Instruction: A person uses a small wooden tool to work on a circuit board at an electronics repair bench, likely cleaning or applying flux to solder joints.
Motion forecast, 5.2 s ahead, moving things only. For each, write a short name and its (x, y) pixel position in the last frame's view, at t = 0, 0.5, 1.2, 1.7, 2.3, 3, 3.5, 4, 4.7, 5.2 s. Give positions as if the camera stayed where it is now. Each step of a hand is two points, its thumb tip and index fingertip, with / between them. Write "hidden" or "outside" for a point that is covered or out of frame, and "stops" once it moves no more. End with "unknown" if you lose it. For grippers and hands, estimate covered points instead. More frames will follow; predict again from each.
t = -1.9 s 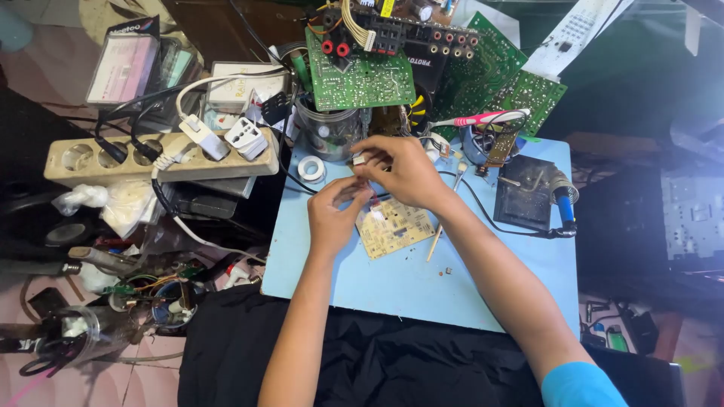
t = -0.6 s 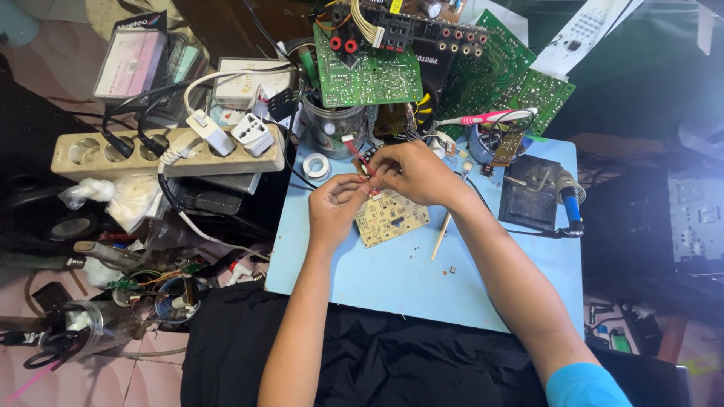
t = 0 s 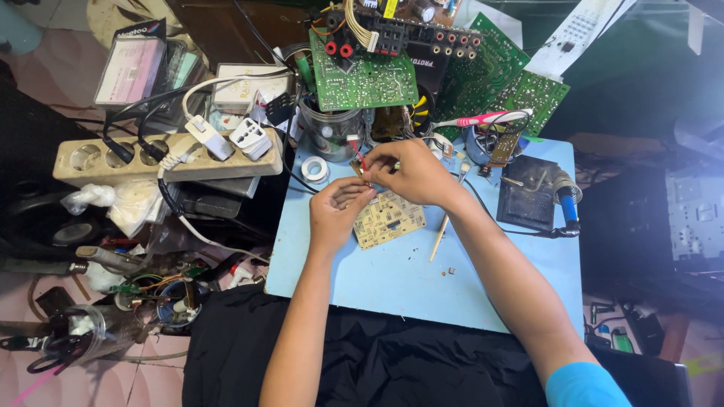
right hand: (371, 175)/(365, 169) (363, 169)/(363, 157) (362, 174)/(364, 160) (363, 173)/(361, 143) (366, 160)/(360, 148) (384, 154)/(378, 145) (364, 161)/(360, 150) (359, 170)/(351, 154) (365, 166)/(354, 135) (366, 161)/(358, 135)

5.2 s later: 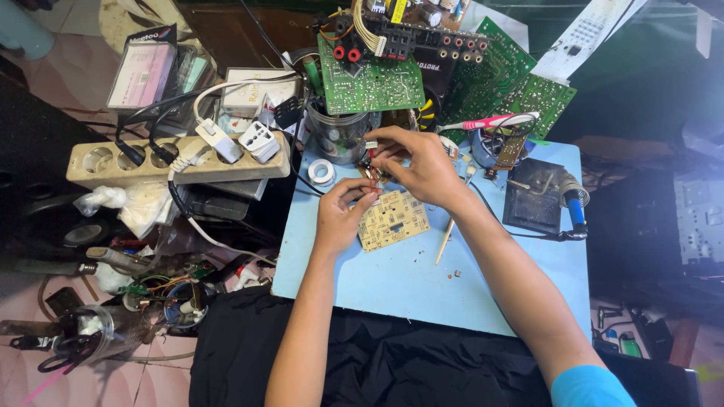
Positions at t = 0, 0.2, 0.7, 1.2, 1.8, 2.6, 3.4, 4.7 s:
left hand: (377, 193)/(371, 181) (378, 195)/(373, 185) (382, 198)/(374, 195) (382, 196)/(369, 194) (378, 193)/(372, 190) (386, 203)/(376, 198) (388, 205)/(379, 193) (383, 200)/(381, 187)
right hand: (373, 163)/(365, 137) (373, 162)/(365, 141) (376, 157)/(366, 142) (374, 165)/(367, 152) (374, 167)/(364, 154) (377, 162)/(366, 147) (377, 161)/(366, 149) (374, 174)/(370, 174)

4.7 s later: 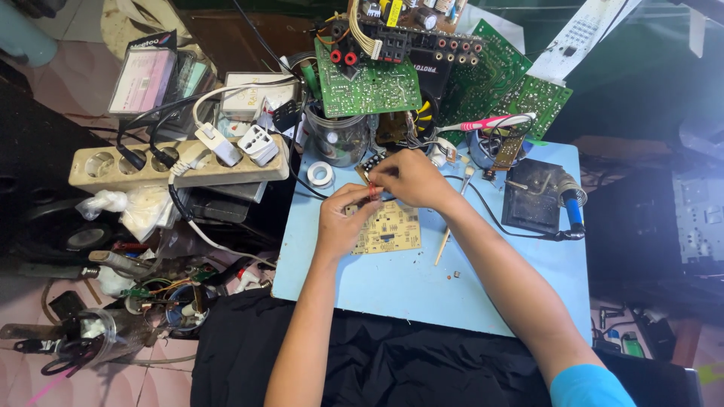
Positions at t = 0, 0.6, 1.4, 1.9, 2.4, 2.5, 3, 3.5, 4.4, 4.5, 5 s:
left hand: (382, 202)/(379, 188) (373, 191)/(375, 188) (377, 199)/(374, 189) (383, 202)/(374, 187) (374, 193)/(370, 187) (376, 193)/(372, 189) (377, 195)/(368, 181) (375, 191)/(375, 183) (373, 193)/(371, 185) (370, 192)/(370, 186) (368, 187)/(370, 186)
right hand: (373, 176)/(368, 176) (369, 176)/(365, 170) (374, 162)/(371, 156) (373, 158)/(370, 151) (380, 149)/(376, 135) (372, 160)/(373, 132) (371, 180)/(368, 170) stops

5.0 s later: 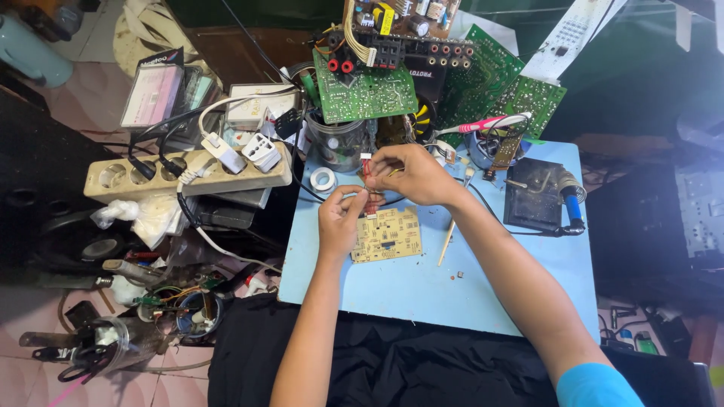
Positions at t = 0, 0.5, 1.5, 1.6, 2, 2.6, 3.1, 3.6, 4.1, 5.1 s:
left hand: (368, 190)/(370, 189) (368, 193)/(367, 188) (378, 199)/(377, 196) (376, 198)/(377, 195) (377, 200)/(372, 187) (373, 201)/(369, 191) (379, 202)/(375, 187) stops
right hand: (368, 185)/(365, 171) (371, 189)/(368, 174) (367, 188)/(367, 176) (367, 194)/(367, 183) (372, 181)/(369, 172) (366, 206)/(364, 198) (370, 182)/(370, 171) (367, 182)/(368, 171) (369, 176)/(372, 166) (372, 176)/(374, 165)

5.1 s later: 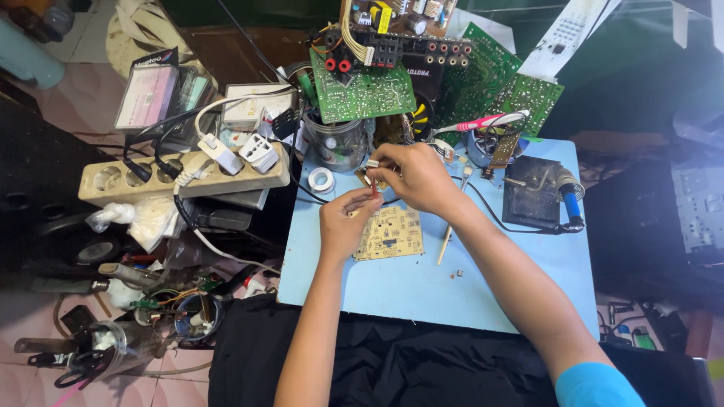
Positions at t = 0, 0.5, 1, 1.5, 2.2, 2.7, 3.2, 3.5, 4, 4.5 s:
beige circuit board with red wires and white connector: (388, 232) (386, 233) (386, 235) (385, 232) (387, 230) (386, 233) (386, 232) (391, 228) (407, 214) (410, 201)
left hand: (382, 202)/(375, 190) (382, 201)/(377, 194) (380, 202)/(378, 192) (374, 197)/(372, 190) (375, 197)/(372, 189) (378, 196)/(376, 190) (376, 194)/(375, 191) (390, 190)/(381, 177) (396, 145)/(396, 141) (391, 141)/(396, 141)
right hand: (372, 176)/(373, 165) (372, 179)/(372, 171) (371, 174)/(371, 164) (371, 181)/(370, 172) (374, 165)/(370, 152) (374, 163)/(368, 152) (374, 163)/(369, 161) (382, 160)/(377, 155) (405, 144)/(397, 140) (406, 136)/(397, 129)

